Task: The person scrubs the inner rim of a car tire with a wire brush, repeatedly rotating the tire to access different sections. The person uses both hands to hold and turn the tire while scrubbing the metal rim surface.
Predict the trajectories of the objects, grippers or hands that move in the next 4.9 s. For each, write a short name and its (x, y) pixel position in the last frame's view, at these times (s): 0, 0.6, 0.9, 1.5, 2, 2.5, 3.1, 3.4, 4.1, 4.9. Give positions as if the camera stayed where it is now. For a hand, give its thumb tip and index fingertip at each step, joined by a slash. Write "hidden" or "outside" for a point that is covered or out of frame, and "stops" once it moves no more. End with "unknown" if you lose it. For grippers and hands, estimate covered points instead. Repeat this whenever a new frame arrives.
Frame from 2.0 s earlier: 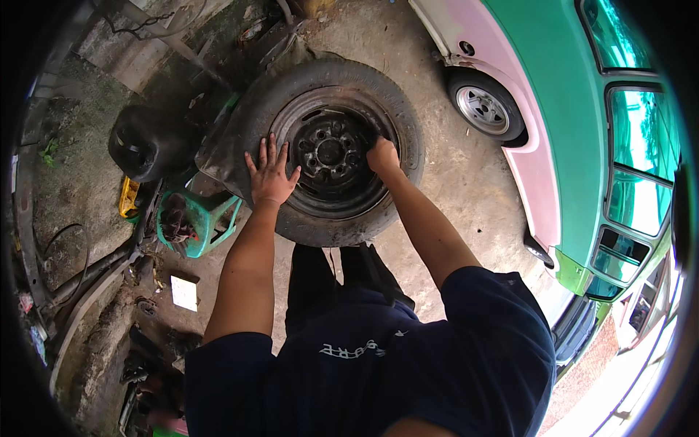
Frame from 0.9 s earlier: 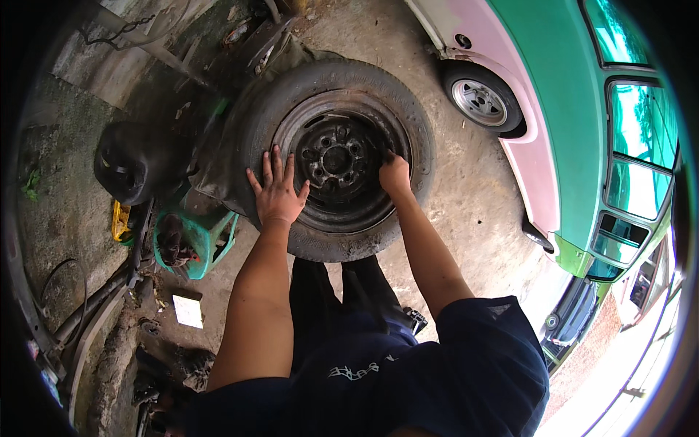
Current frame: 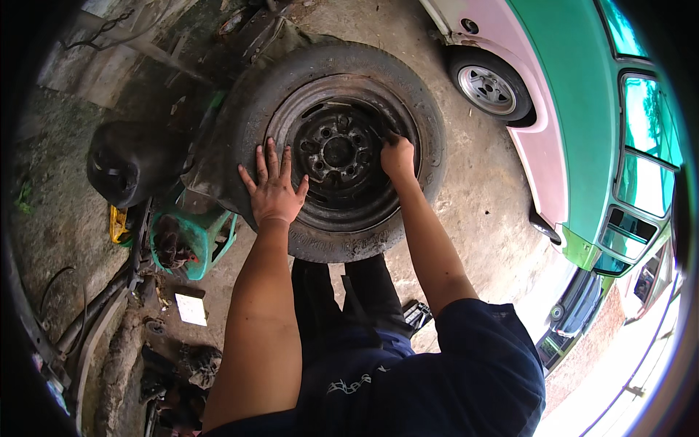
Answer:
small wire brush: (388, 137) (383, 138) (373, 132) (374, 131) (369, 131) (381, 140) (378, 136) (378, 136) (365, 132) (376, 133)
right hand: (386, 141)/(388, 130) (378, 139)/(381, 132) (369, 134)/(373, 127) (373, 136)/(378, 130) (369, 137)/(373, 132) (373, 139)/(377, 135) (370, 135)/(374, 130) (371, 136)/(375, 133) (358, 132)/(356, 132) (378, 142)/(373, 138)

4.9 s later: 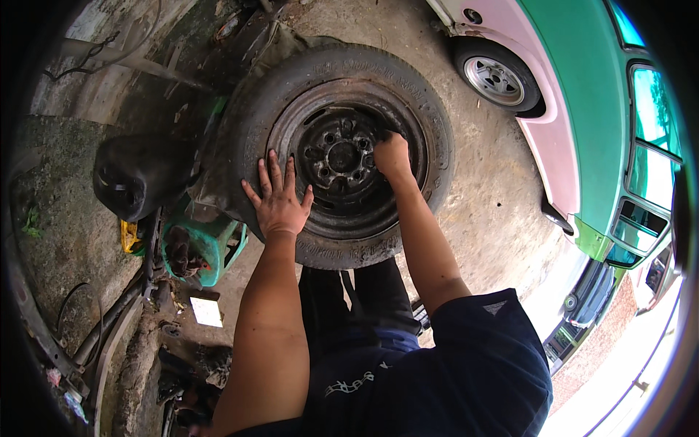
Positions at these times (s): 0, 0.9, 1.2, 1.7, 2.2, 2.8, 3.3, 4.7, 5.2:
small wire brush: (382, 134) (388, 139) (394, 153) (392, 151) (390, 156) (385, 154) (388, 148) (394, 148) (388, 141)

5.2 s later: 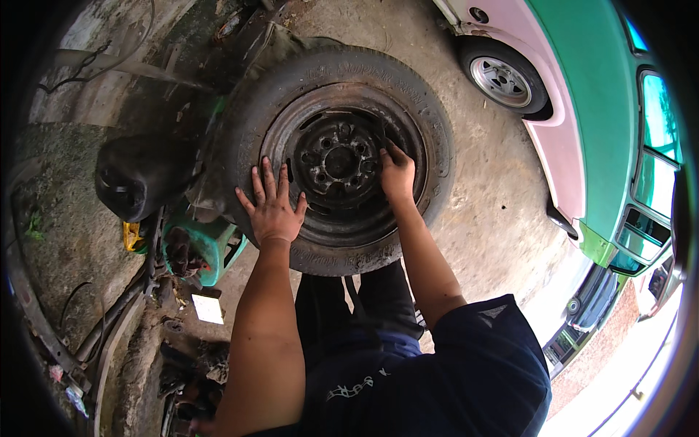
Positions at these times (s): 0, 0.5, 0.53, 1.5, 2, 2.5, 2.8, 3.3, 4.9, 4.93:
small wire brush: (388, 145) (394, 152) (395, 152) (388, 146) (384, 149) (375, 139) (377, 141) (384, 150) (456, 215) (456, 215)
right hand: (381, 148)/(385, 139) (384, 153)/(387, 149) (385, 154)/(388, 152) (377, 146)/(382, 143) (373, 150)/(374, 148) (366, 143)/(365, 141) (368, 143)/(367, 143) (373, 147)/(371, 148) (456, 226)/(456, 216) (456, 226)/(456, 215)

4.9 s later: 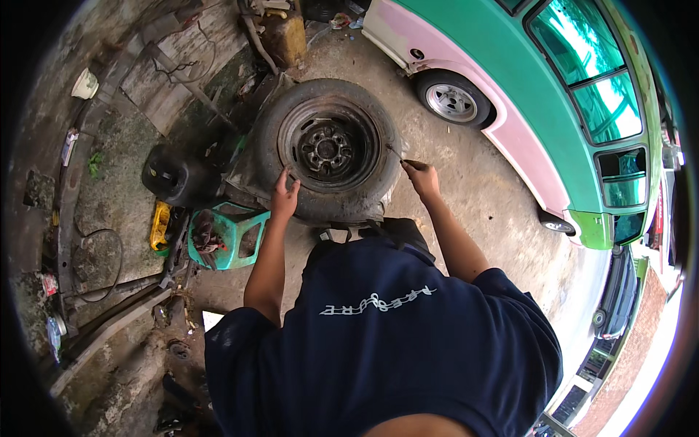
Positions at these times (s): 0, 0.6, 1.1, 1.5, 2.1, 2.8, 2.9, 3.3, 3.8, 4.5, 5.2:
small wire brush: (404, 160) (412, 148) (400, 143) (397, 148) (383, 181) (393, 197) (392, 199) (394, 201) (408, 165) (402, 151) (347, 142)
left hand: (296, 181)/(286, 167) (292, 187)/(282, 181) (304, 200)/(289, 195) (290, 195)/(281, 188) (282, 165)/(280, 156) (281, 145)/(260, 117) (281, 142)/(255, 118) (281, 145)/(251, 129) (281, 172)/(247, 176) (285, 156)/(257, 137) (285, 142)/(282, 118)
right hand: (404, 163)/(406, 163) (414, 157)/(410, 150) (404, 152)/(398, 145) (398, 156)/(393, 149) (370, 183)/(382, 189) (368, 189)/(393, 199) (366, 191)/(390, 202) (366, 192)/(389, 205) (383, 167)/(405, 169) (384, 151)/(402, 152) (342, 143)/(346, 139)

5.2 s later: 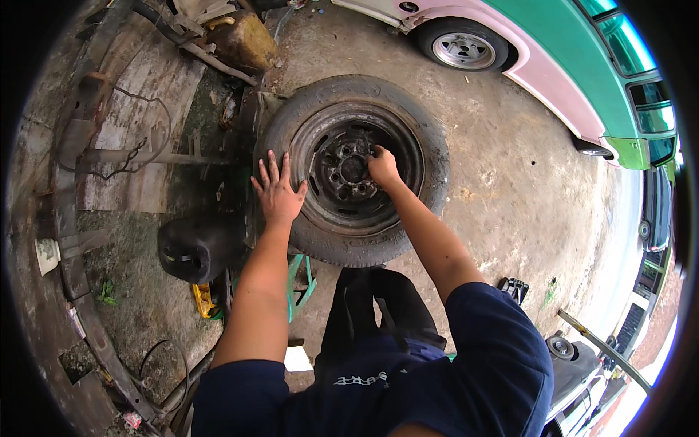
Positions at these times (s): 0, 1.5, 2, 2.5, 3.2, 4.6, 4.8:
small wire brush: (375, 151) (355, 139) (353, 138) (353, 139) (357, 140) (347, 144) (329, 161)
right hand: (370, 156)/(372, 146) (354, 146)/(355, 135) (351, 148)/(351, 137) (353, 148)/(350, 135) (351, 148)/(347, 135) (344, 149)/(343, 138) (332, 164)/(330, 155)

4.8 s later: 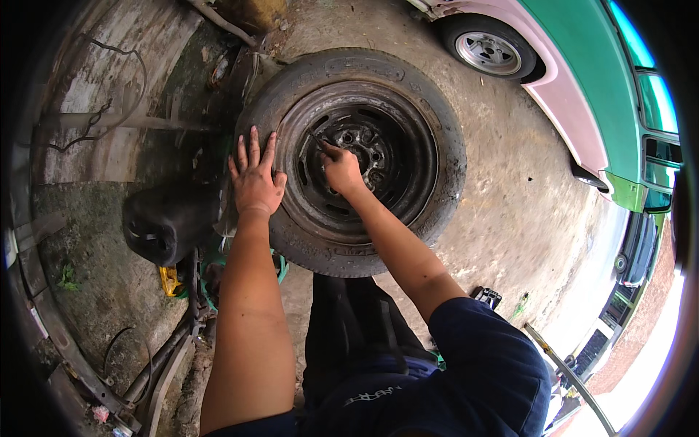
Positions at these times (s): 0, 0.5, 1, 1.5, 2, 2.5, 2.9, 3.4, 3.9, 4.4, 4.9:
small wire brush: (324, 146) (339, 135) (324, 160) (345, 130) (341, 139) (354, 134) (358, 141) (359, 130) (375, 125) (376, 130) (370, 131)
right hand: (327, 151)/(327, 139) (338, 144)/(336, 128) (329, 169)/(320, 155) (344, 137)/(343, 127) (345, 149)/(335, 140) (354, 142)/(350, 125) (359, 145)/(357, 126) (363, 138)/(359, 126) (373, 128)/(377, 125) (368, 137)/(371, 135) (363, 138)/(367, 135)

